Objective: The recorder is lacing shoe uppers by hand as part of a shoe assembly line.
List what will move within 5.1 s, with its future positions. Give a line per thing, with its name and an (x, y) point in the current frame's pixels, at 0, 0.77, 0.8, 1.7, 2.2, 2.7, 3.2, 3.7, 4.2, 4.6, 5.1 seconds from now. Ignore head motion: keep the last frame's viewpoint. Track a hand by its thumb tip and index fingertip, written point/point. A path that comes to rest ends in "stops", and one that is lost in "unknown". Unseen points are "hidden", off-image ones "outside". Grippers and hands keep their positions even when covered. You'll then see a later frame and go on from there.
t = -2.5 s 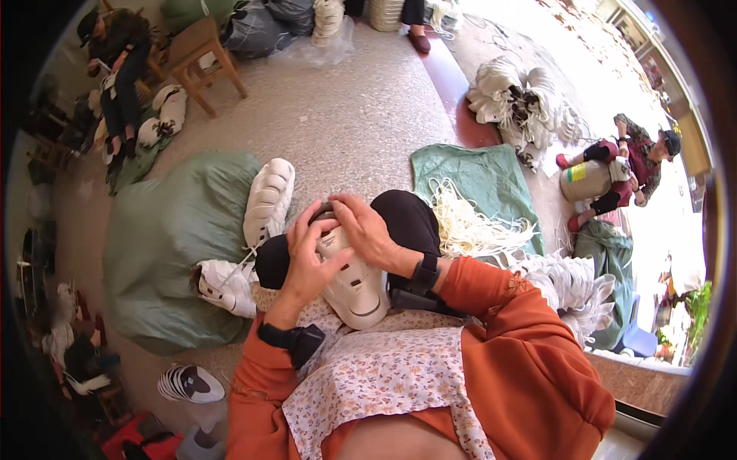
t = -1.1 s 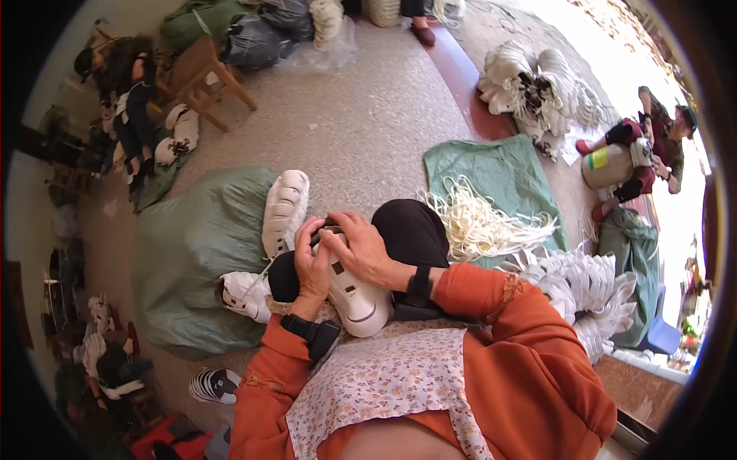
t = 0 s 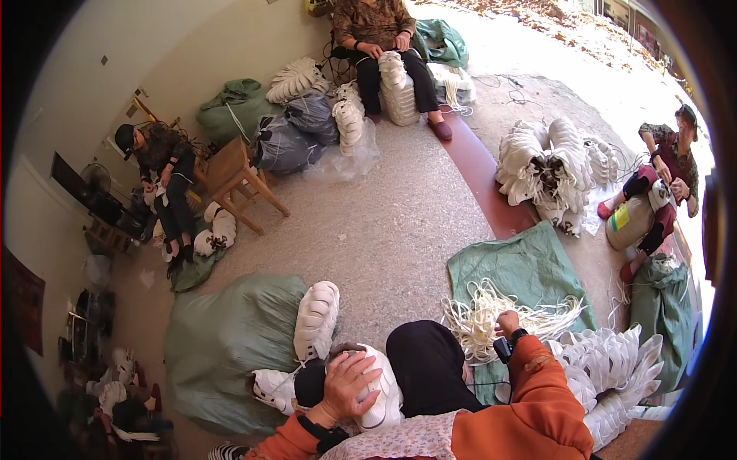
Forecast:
flat white shoelace: hidden hidden hidden (384, 321) (356, 374) (353, 382) (384, 412) (374, 398) (311, 382) (306, 386) (370, 406)
left hand: (378, 391)/(379, 373) (378, 388)/(380, 370) (378, 386)/(381, 369) (389, 408)/(391, 371) (206, 422)/(227, 435) (191, 422)/(191, 415) (176, 436)/(179, 426) (263, 380)/(266, 364) (390, 389)/(342, 342) (398, 387)/(354, 347) (311, 370)/(307, 349)
right hand: (497, 319)/(497, 316) (504, 301)/(507, 304) (507, 297)/(510, 300) (329, 384)/(326, 388) (511, 256)/(509, 260) (518, 275)/(512, 275) (594, 260)/(595, 266) (518, 260)/(513, 257) (359, 340)/(359, 341) (366, 342)/(359, 335) (380, 326)/(373, 325)

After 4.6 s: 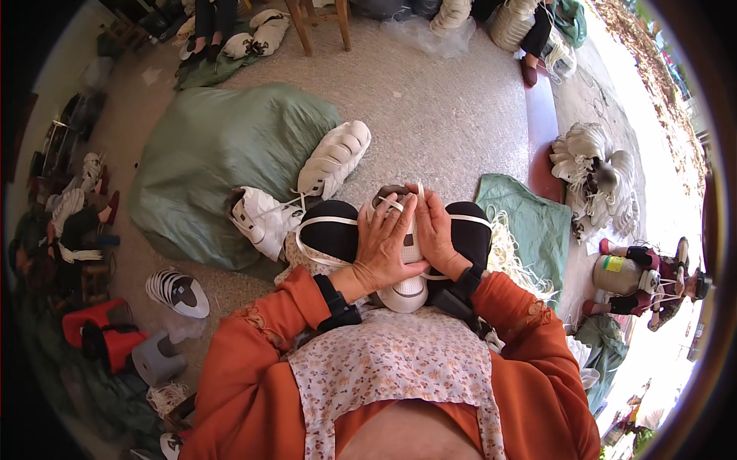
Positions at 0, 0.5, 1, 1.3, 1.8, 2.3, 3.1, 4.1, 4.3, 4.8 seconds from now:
flat white shoelace: (322, 220) (393, 270) (404, 272) (407, 269) (409, 272) (408, 269) stops
left hand: (421, 262)/(411, 196) (356, 199)/(356, 174) (387, 264)/(393, 256) (398, 267)/(403, 259) (396, 269)/(398, 262) (394, 269)/(399, 260) (393, 268)/(396, 260) (393, 268)/(398, 261) (394, 268)/(398, 260) (395, 270)/(394, 255)
right hand: (416, 198)/(408, 188) (451, 188)/(439, 183) (442, 262)/(435, 256) (432, 268)/(428, 260) (425, 266)/(428, 256) (428, 266)/(425, 255) (425, 270)/(423, 261) (419, 273)/(417, 265) (421, 274)/(416, 263) (417, 268)/(419, 261)

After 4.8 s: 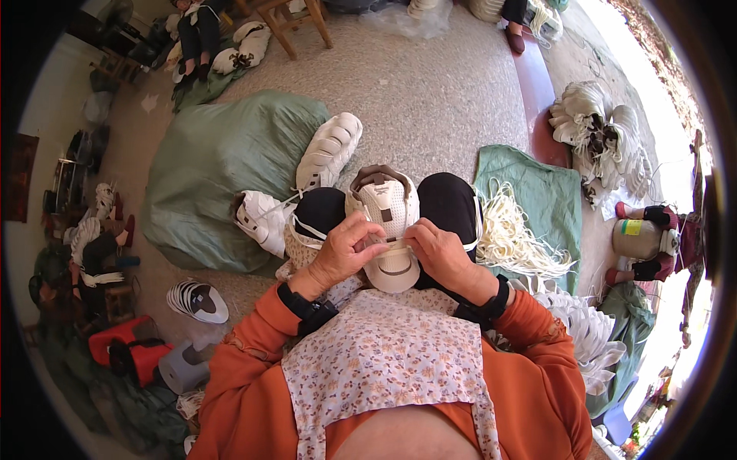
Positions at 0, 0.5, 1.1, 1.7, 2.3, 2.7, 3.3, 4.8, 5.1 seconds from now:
flat white shoelace: (394, 245) (383, 238) (353, 225) (383, 242) (414, 257) (418, 247) (396, 234) (396, 237) (391, 237)
left hand: (384, 249)/(380, 234) (380, 244)/(377, 237) (311, 220)/(304, 216) (346, 237)/(337, 225) (366, 244)/(363, 243) (361, 250)/(362, 247) (223, 282)/(225, 285) (144, 293)/(146, 286) (180, 245)/(186, 242)
right hand: (407, 245)/(408, 238) (399, 243)/(395, 234) (397, 241)/(388, 227) (418, 258)/(428, 264) (562, 231)/(556, 224) (616, 232)/(616, 210) (614, 245)/(609, 238) (595, 242)/(593, 239) (520, 196)/(514, 197)

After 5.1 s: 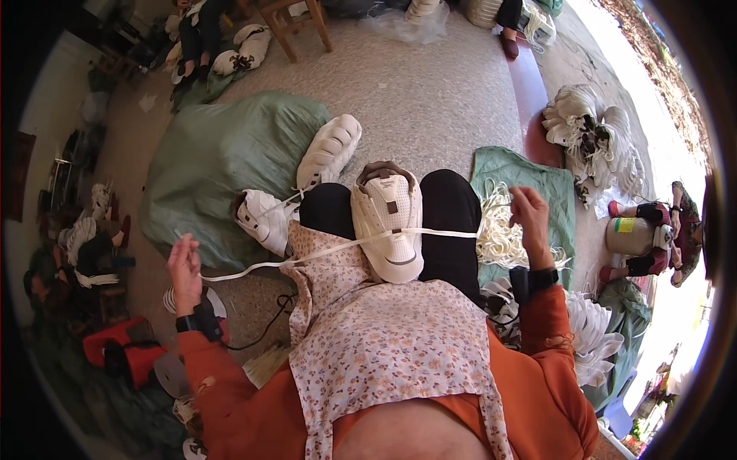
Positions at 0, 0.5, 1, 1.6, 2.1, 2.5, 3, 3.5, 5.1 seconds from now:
flat white shoelace: (395, 231) (401, 232) (402, 233) (410, 233) (415, 237) (412, 229) (414, 229) (394, 234) (399, 234)
left hand: (182, 241)/(187, 238) (403, 218)/(409, 200) (398, 221)/(406, 203) (398, 227)/(399, 218) (395, 232)/(402, 225) (407, 221)/(409, 217) (411, 217)/(411, 212) (369, 218)/(373, 218) (381, 227)/(379, 210)
right hand: (516, 192)/(510, 194) (420, 237)/(421, 235) (418, 233)/(417, 233) (418, 225)/(412, 191) (421, 235)/(416, 217) (420, 226)/(422, 213) (421, 234)/(420, 217) (414, 228)/(411, 215) (406, 229)/(404, 229)

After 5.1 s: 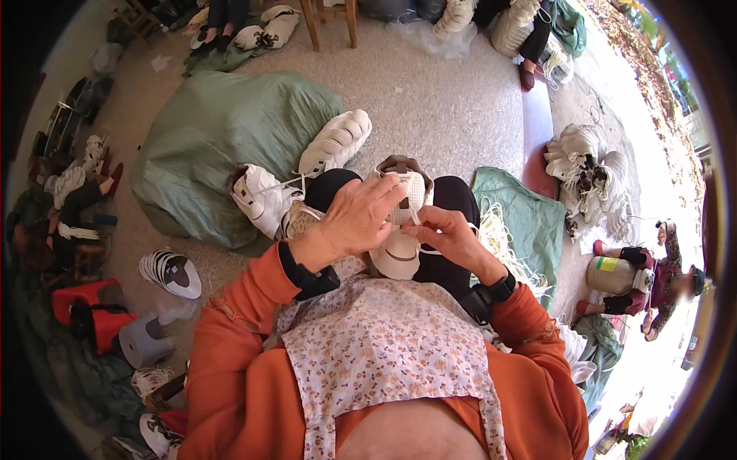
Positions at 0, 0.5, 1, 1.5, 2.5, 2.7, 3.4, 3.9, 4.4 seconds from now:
white shoe upper with brown collar: (398, 219) (396, 223) (394, 223) (396, 223) (394, 222) (394, 222) (396, 239) stops
flat white shoelace: (405, 230) (412, 229) (400, 227) (427, 214) (423, 237) (427, 234) (407, 227) (405, 250) (398, 235)
left hand: (389, 219)/(390, 203) (382, 231)/(391, 210) (390, 231)/(384, 212) (403, 229)/(389, 213) (421, 237)/(423, 200) (422, 237)/(423, 203) (394, 178)/(392, 199) (313, 128)/(344, 164) (382, 183)/(389, 188)
right hand: (413, 226)/(410, 225) (434, 206)/(429, 201) (405, 219)/(403, 224) (580, 117)/(577, 113) (433, 214)/(432, 225) (492, 155)/(482, 161) (559, 171)/(557, 158) (466, 183)/(465, 181) (402, 186)/(393, 179)

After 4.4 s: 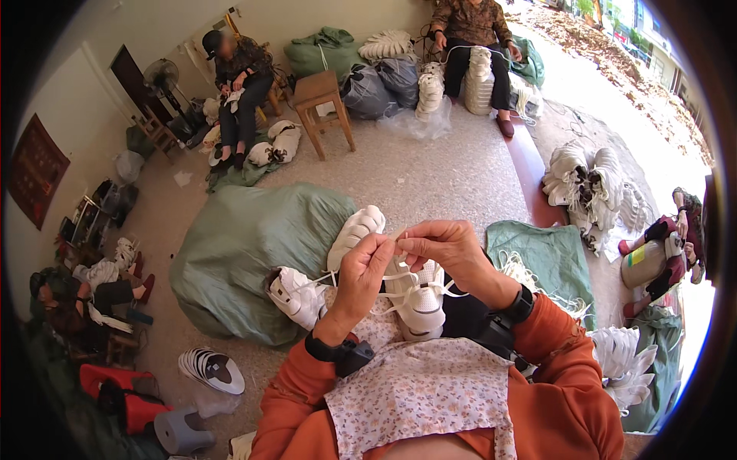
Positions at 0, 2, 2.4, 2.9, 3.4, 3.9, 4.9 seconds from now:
flat white shoelace: (415, 283) (464, 240) (443, 265) (439, 270) (441, 268) (431, 280) (424, 285)
left hand: (391, 244)/(399, 249) (415, 291)/(413, 283) (416, 292)/(414, 286) (408, 292)/(411, 286) (414, 296)/(413, 293) (409, 294)/(400, 287) (412, 291)/(410, 282)
right hand: (406, 241)/(399, 240) outside (443, 296)/(437, 292) (437, 307)/(433, 302) (436, 305)/(433, 301) (440, 291)/(437, 290) (437, 276)/(430, 270)

